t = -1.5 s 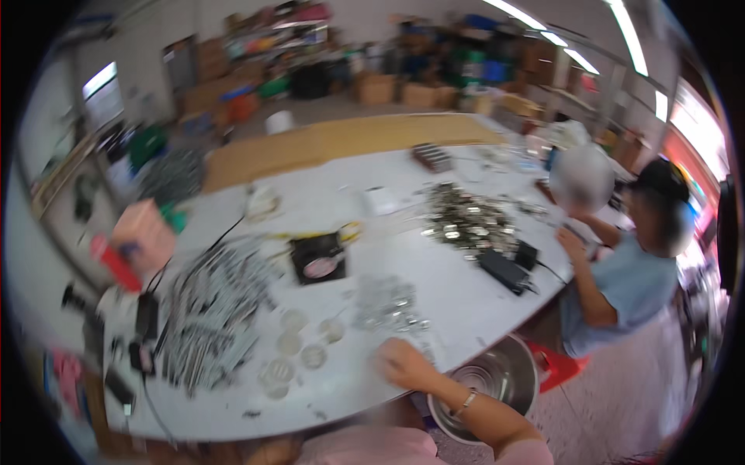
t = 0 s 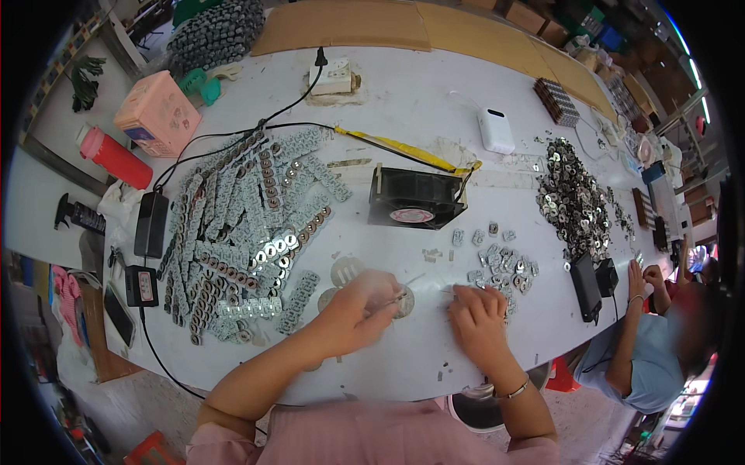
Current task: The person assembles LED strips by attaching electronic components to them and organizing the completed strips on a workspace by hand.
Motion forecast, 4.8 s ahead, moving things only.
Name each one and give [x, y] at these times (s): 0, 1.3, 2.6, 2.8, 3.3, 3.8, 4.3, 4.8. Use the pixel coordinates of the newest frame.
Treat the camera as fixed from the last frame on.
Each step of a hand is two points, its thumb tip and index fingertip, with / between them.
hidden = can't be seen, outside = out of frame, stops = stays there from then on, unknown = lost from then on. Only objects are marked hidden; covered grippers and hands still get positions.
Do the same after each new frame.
grey metal component strip: [393, 293] [384, 303] [388, 295] [389, 290] [392, 292] [394, 286] [386, 293] [379, 310]
left hand: [391, 313]/[388, 302] [376, 315]/[379, 294] [382, 299]/[385, 288] [383, 292]/[385, 284] [395, 300]/[398, 286] [393, 293]/[396, 283] [390, 301]/[392, 284] [381, 315]/[381, 307]
right hand: [454, 315]/[455, 308] [409, 285]/[404, 285] [407, 292]/[407, 292] [411, 286]/[410, 294] [419, 283]/[419, 295] [418, 283]/[417, 295] [437, 288]/[437, 283] [407, 315]/[408, 321]

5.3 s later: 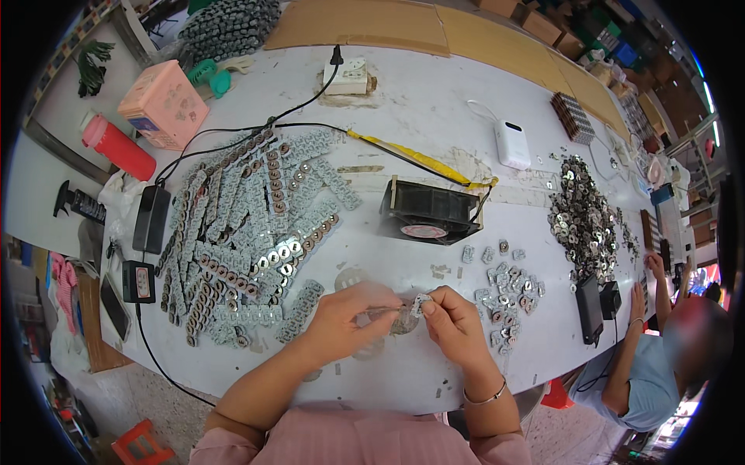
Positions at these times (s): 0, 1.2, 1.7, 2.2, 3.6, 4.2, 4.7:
grey metal component strip: [388, 309] [388, 318] [396, 307] [405, 307] [402, 305] [405, 309] [402, 315]
right hand: [424, 307]/[418, 311] [419, 326]/[418, 329] [419, 310]/[411, 315] [419, 306]/[419, 318] [416, 311]/[410, 311] [421, 306]/[420, 315] [423, 323]/[414, 317]

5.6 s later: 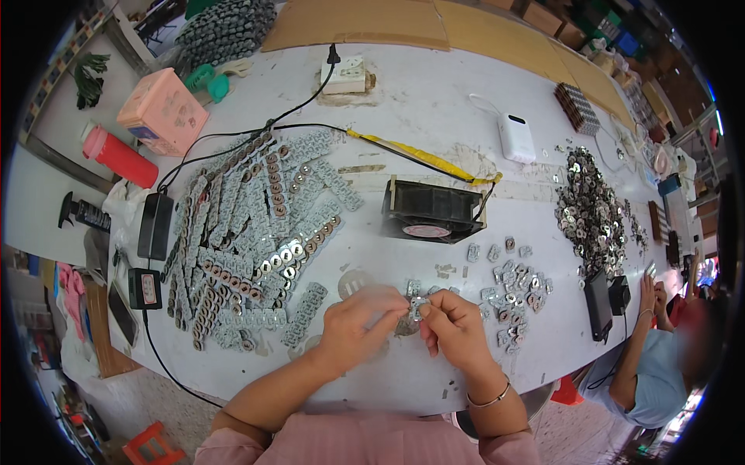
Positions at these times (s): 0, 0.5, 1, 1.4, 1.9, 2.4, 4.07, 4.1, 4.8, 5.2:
grey metal component strip: [304, 314] [304, 314] [304, 314] [304, 314] [304, 314] [315, 308] [385, 310] [385, 311] [385, 310] [383, 320]
left hand: [397, 313]/[399, 303] [398, 316]/[403, 305] [395, 322]/[405, 310] [400, 322]/[408, 310] [406, 326]/[405, 309] [319, 324]/[309, 296] [391, 316]/[394, 302] [392, 316]/[394, 302] [389, 315]/[394, 302] [386, 327]/[391, 315]
right hand: [423, 307]/[424, 317] [434, 316]/[427, 309] [418, 315]/[415, 322] [422, 318]/[417, 323] [426, 304]/[424, 314] [437, 308]/[436, 299] [417, 303]/[417, 310] [417, 302]/[417, 309] [435, 307]/[436, 298] [423, 326]/[420, 330]

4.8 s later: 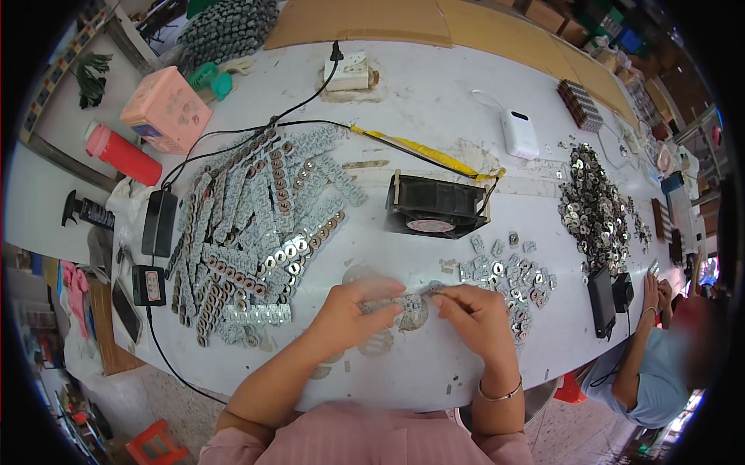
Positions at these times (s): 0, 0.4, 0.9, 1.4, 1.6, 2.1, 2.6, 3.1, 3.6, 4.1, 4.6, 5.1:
grey metal component strip: [390, 305] [388, 315] [382, 316] [391, 303] [400, 304] [393, 301] [387, 309] [397, 303] [410, 302] [409, 303] [403, 296] [402, 298]
left hand: [394, 310]/[399, 296] [391, 321]/[396, 310] [392, 328]/[398, 318] [395, 306]/[403, 293] [396, 310]/[406, 299] [394, 311]/[397, 295] [388, 314]/[388, 301] [394, 309]/[397, 298] [405, 317]/[410, 307] [404, 309]/[406, 300] [400, 304]/[403, 291] [403, 309]/[403, 299]
right hand: [440, 302]/[441, 293] [428, 321]/[425, 325] [422, 313]/[412, 317] [429, 301]/[428, 306] [428, 301]/[427, 308] [429, 311]/[425, 309] [420, 316]/[418, 323] [426, 302]/[422, 306] [430, 295]/[425, 305] [430, 299]/[428, 309] [435, 303]/[433, 299] [429, 304]/[419, 306]

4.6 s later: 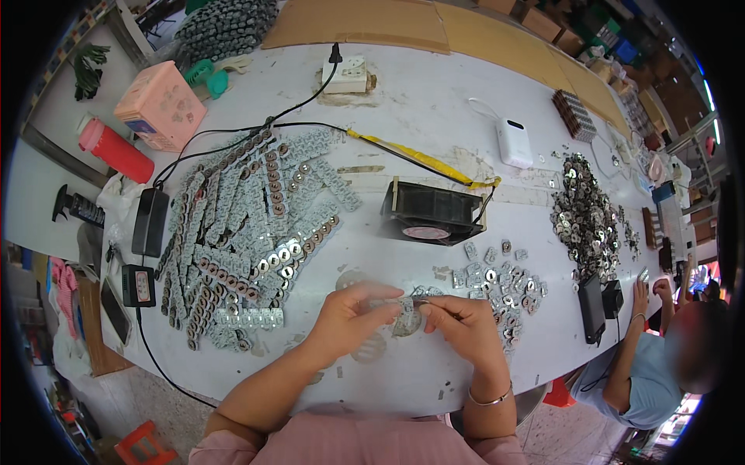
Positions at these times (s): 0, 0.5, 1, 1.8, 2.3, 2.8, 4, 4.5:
grey metal component strip: [396, 302] [395, 304] [402, 305] [402, 318] [403, 310] [403, 296] [402, 310] [404, 320]
left hand: [393, 310]/[396, 297] [397, 315]/[396, 305] [392, 309]/[395, 298] [388, 318]/[389, 304] [393, 324]/[393, 314] [383, 305]/[383, 297] [386, 317]/[393, 303] [390, 319]/[402, 303]
right hand: [428, 309]/[425, 305] [422, 310]/[412, 312] [419, 307]/[413, 311] [428, 322]/[418, 318] [420, 310]/[412, 316] [414, 303]/[410, 311] [408, 330]/[400, 328] [413, 311]/[410, 325]

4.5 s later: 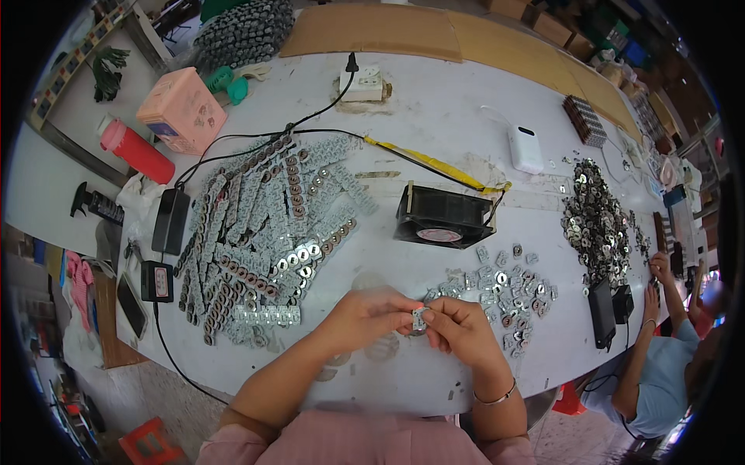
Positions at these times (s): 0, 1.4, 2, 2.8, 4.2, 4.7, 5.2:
grey metal component strip: [355, 191] [337, 209] [379, 320] [396, 324] [396, 306] [402, 318] [401, 308]
left hand: [405, 317]/[417, 302] [342, 245]/[360, 240] [367, 329]/[369, 304] [390, 331]/[393, 319] [411, 310]/[414, 295] [405, 324]/[407, 314] [408, 311]/[409, 300]
right hand: [427, 310]/[423, 324] [469, 316]/[470, 310] [425, 309]/[425, 306] [431, 328]/[423, 329] [453, 302]/[453, 305] [428, 318]/[426, 330] [435, 304]/[429, 309]

